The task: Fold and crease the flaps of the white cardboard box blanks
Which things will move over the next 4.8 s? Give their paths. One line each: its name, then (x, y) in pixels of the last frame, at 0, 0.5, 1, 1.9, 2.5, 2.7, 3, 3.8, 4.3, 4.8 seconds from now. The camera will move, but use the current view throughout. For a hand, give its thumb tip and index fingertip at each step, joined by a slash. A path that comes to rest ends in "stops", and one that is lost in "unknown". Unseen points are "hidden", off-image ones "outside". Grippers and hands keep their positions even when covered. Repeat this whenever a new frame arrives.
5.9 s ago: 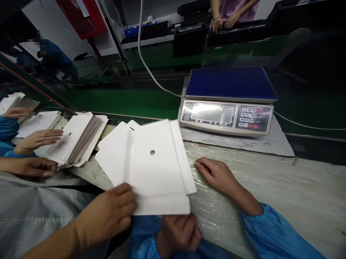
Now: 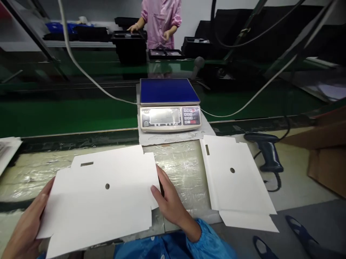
white cardboard box blank: (107, 194) (130, 195) (150, 196) (148, 196) (149, 198) (149, 199) (149, 199) (149, 199) (144, 196) (147, 195)
right hand: (153, 185)/(155, 163) (171, 188)/(175, 165) (192, 192)/(195, 172) (172, 157)/(171, 147) (173, 157)/(175, 155) (173, 159)/(175, 157) (166, 161)/(165, 157) (165, 175)/(155, 169) (139, 191)/(137, 168) (177, 177)/(172, 161)

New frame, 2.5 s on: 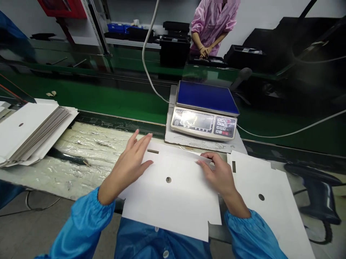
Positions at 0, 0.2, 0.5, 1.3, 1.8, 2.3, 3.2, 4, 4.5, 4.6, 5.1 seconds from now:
white cardboard box blank: (169, 187) (169, 188) (169, 188) (169, 188) (165, 183) (168, 184) (174, 183) (169, 181) (169, 180) stops
left hand: (151, 158)/(154, 135) (153, 155)/(157, 149) (152, 157)/(158, 154) (154, 166)/(162, 160) (163, 172)/(165, 154) (160, 172)/(161, 151) (160, 173)/(156, 151) (157, 149)/(161, 149) (163, 148)/(163, 148) (163, 148)/(163, 148) (160, 149)/(163, 147)
right hand: (200, 159)/(203, 158) (200, 160)/(202, 160) (192, 160)/(192, 156) (188, 173)/(179, 164) (161, 178)/(162, 158) (198, 179)/(197, 163) (209, 181)/(208, 165) (191, 156)/(189, 154) (189, 155)/(188, 153) stops

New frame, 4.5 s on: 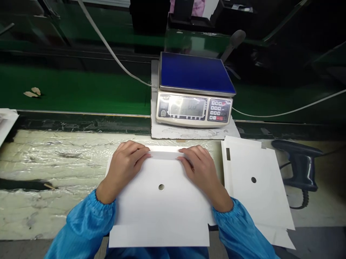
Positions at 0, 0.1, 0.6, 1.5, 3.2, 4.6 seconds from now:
white cardboard box blank: (161, 194) (161, 194) (160, 194) (164, 191) (171, 193) (161, 195)
left hand: (148, 153)/(148, 152) (148, 152)/(148, 153) (145, 155)/(148, 152) (143, 161)/(153, 157) (143, 163)/(154, 156) (146, 166)/(153, 164)
right hand: (181, 155)/(180, 153) (181, 155)/(179, 152) (182, 157)/(180, 153) (217, 166)/(238, 158) (203, 171)/(204, 156) (178, 167)/(174, 164)

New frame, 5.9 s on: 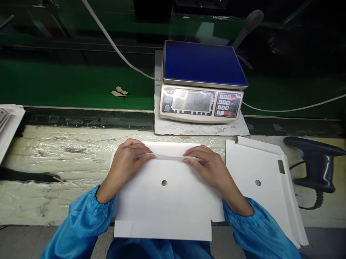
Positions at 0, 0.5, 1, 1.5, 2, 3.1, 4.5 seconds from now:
left hand: (154, 154)/(153, 155) (150, 152)/(156, 146) (149, 155)/(160, 147) (155, 158)/(160, 148) (149, 167)/(158, 163) (157, 164)/(162, 161) (161, 155)/(157, 158)
right hand: (184, 157)/(185, 161) (183, 155)/(187, 158) (182, 157)/(181, 152) (175, 161)/(176, 150) (188, 167)/(180, 165) (183, 164)/(179, 163) (179, 158)/(180, 161)

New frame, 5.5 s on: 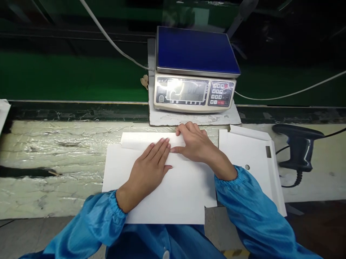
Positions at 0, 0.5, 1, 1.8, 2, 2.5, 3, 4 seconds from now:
left hand: (171, 164)/(170, 145) (162, 165)/(160, 145) (146, 164)/(140, 142) (138, 164)/(130, 144) (140, 154)/(143, 139) (153, 146)/(156, 134) (154, 147)/(158, 138) (155, 149)/(159, 143)
right hand: (172, 148)/(178, 137) (170, 163)/(160, 149) (180, 162)/(173, 147) (198, 163)/(196, 149) (189, 155)/(188, 145) (174, 147)/(172, 138) (174, 148)/(173, 141) (176, 148)/(172, 145)

